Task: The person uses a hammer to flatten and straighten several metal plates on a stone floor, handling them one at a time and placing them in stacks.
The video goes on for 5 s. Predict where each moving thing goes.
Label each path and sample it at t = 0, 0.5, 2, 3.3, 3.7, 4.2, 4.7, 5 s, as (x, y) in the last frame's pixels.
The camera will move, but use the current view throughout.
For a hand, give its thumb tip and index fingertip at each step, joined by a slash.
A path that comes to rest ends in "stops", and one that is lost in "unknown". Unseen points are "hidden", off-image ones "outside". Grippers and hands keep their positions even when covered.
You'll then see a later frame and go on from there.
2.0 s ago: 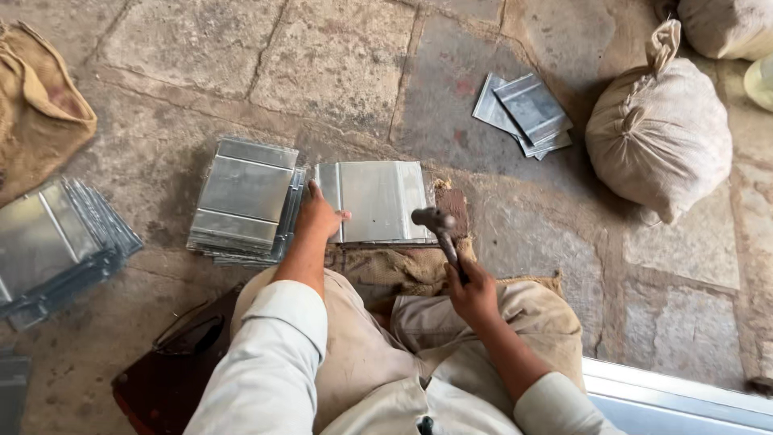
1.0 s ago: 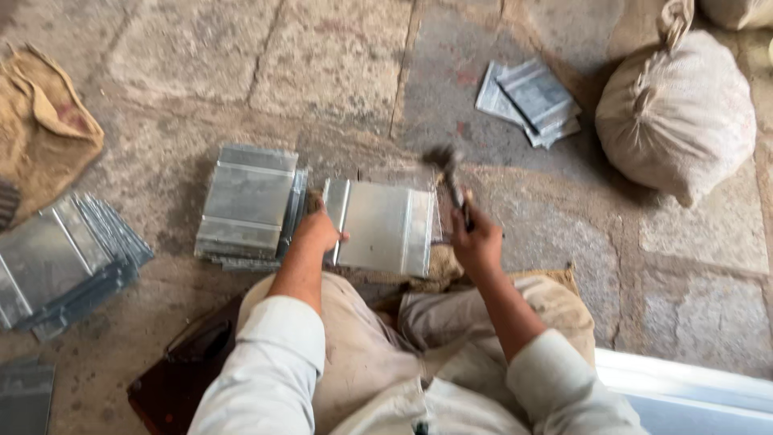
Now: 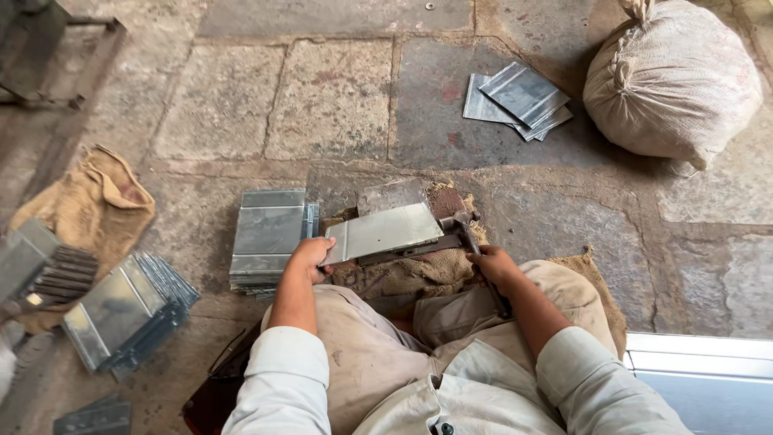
hammer: (473, 248) (467, 247) (461, 251) (468, 173) (443, 234) (479, 222) (488, 175) (426, 233)
ridged metal plate with a small hole: (380, 233) (368, 227) (385, 235) (368, 212) (367, 212) (372, 216) stops
left hand: (333, 238)/(333, 246) (318, 230)/(318, 225) (351, 222)/(321, 210) (344, 212)/(320, 227) stops
right hand: (468, 256)/(468, 259) (465, 255)/(468, 249) (457, 252)/(455, 261) (467, 182)/(462, 209) (438, 247)/(443, 262) (480, 238)/(455, 230) (484, 199)/(465, 211) (430, 235)/(440, 257)

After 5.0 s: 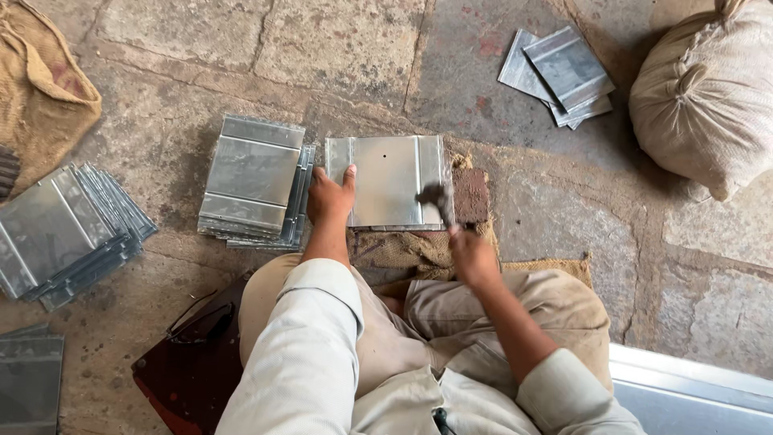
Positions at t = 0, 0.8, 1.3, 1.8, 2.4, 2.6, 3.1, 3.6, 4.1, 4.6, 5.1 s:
hammer: (448, 219) (507, 170) (456, 209) (462, 219) (485, 218) (479, 176) (446, 216) (525, 224) (640, 200) (574, 135) (483, 168)
ridged metal plate with a small hole: (384, 181) (386, 181) (387, 186) (390, 188) (391, 189) (388, 187) (390, 193) stops
right hand: (454, 224)/(456, 249) (514, 193)/(493, 216) (465, 219)/(460, 247) (460, 227)/(461, 245) (481, 232)/(463, 232) (487, 201)/(479, 230) (462, 216)/(460, 242) (518, 242)/(487, 231) (602, 229)/(569, 212) (554, 173)/(529, 184) (490, 194)/(484, 214)

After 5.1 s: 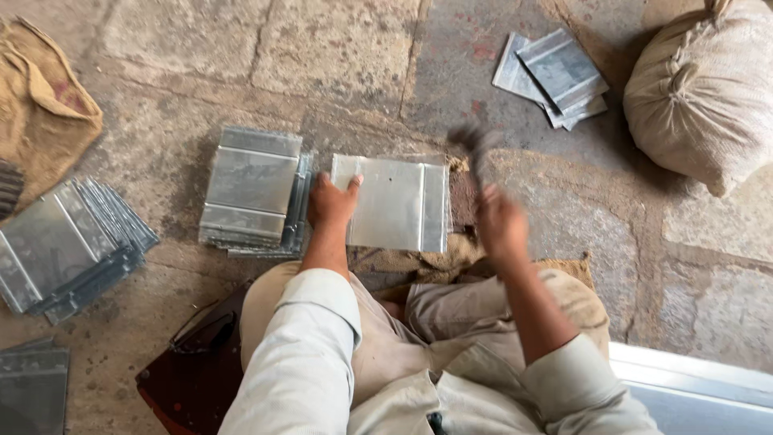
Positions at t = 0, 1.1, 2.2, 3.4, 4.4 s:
hammer: (477, 170) (456, 195) (555, 199) (510, 157) (487, 240)
ridged metal plate with a small hole: (389, 203) (388, 203) (387, 208) (388, 208) (408, 189)
left hand: (361, 181)/(327, 181) (362, 180)/(329, 181) (362, 180)/(330, 184) (362, 181)/(327, 181) (347, 202)/(356, 190)
right hand: (485, 196)/(479, 216) (467, 205)/(463, 223) (533, 217)/(501, 205) (503, 172)/(480, 186) (493, 234)/(482, 251)

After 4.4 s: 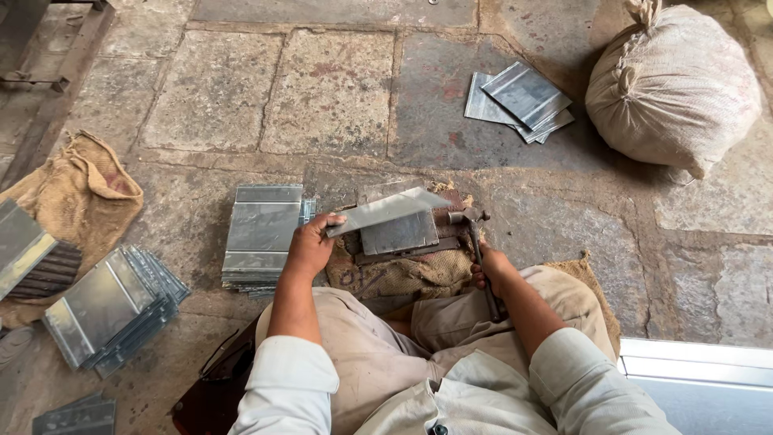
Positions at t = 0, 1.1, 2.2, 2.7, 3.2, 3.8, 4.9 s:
hammer: (477, 248) (539, 172) (427, 205) (479, 195) (546, 133) (500, 122) (450, 166)
ridged metal plate with a small hole: (386, 210) (388, 234) (382, 230) stops
left hand: (335, 230)/(342, 219) (363, 224)/(328, 229) (359, 217)/(324, 218) (360, 217)/(327, 220) (358, 216)/(329, 222) (357, 216)/(330, 223) (352, 213)/(325, 221)
right hand: (481, 241)/(474, 259) (522, 195)/(513, 200) (432, 214)/(442, 223) (454, 203)/(456, 199) (498, 170)/(488, 176) (476, 168)/(475, 178) (455, 198)/(465, 215)

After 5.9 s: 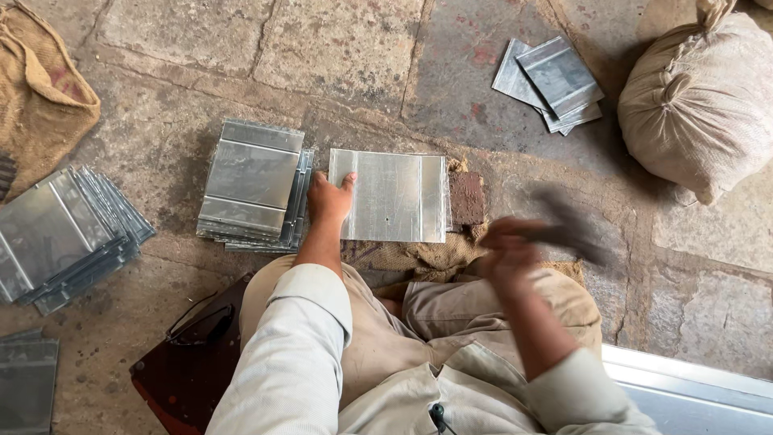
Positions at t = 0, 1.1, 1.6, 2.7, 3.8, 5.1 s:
hammer: (543, 236) (621, 166) (485, 178) (442, 236) (446, 246) (476, 174)
ridged metal plate with a small hole: (386, 197) (383, 190) (382, 190) (376, 186) (375, 185) (381, 193)
left hand: (355, 177)/(325, 180) (344, 170)/(321, 178) (342, 170)/(318, 177) (335, 168)/(311, 175) (333, 167)/(312, 173) (341, 166)/(319, 166)
right hand: (498, 232)/(494, 234) (574, 207)/(553, 215) (491, 213)/(491, 231) (458, 256)/(466, 264) (458, 264)/(465, 272) (482, 203)/(486, 221)

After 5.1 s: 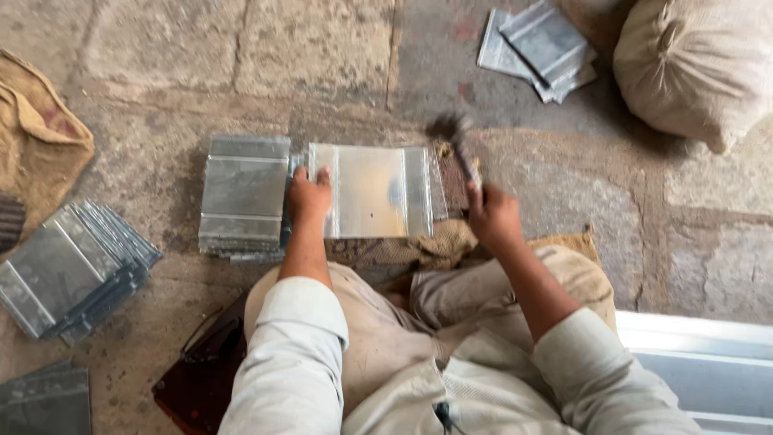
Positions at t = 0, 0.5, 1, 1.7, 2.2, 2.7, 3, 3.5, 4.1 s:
hammer: (461, 158) (462, 174) (469, 187) (467, 193) (447, 204) (452, 192) (449, 201) (465, 209) (455, 221)
left hand: (327, 169)/(306, 172) (326, 170)/(304, 171) (324, 168)/(306, 173) (320, 167)/(303, 171) (318, 166)/(303, 172) (318, 168)/(304, 172) (315, 167)/(301, 172) stops
right hand: (471, 187)/(478, 205) (466, 203)/(473, 216) (465, 207)/(472, 217) (465, 214)/(473, 222) (458, 221)/(472, 232) (460, 221)/(472, 230) (461, 226)/(473, 235) (462, 233)/(473, 243) (463, 246)/(474, 257)

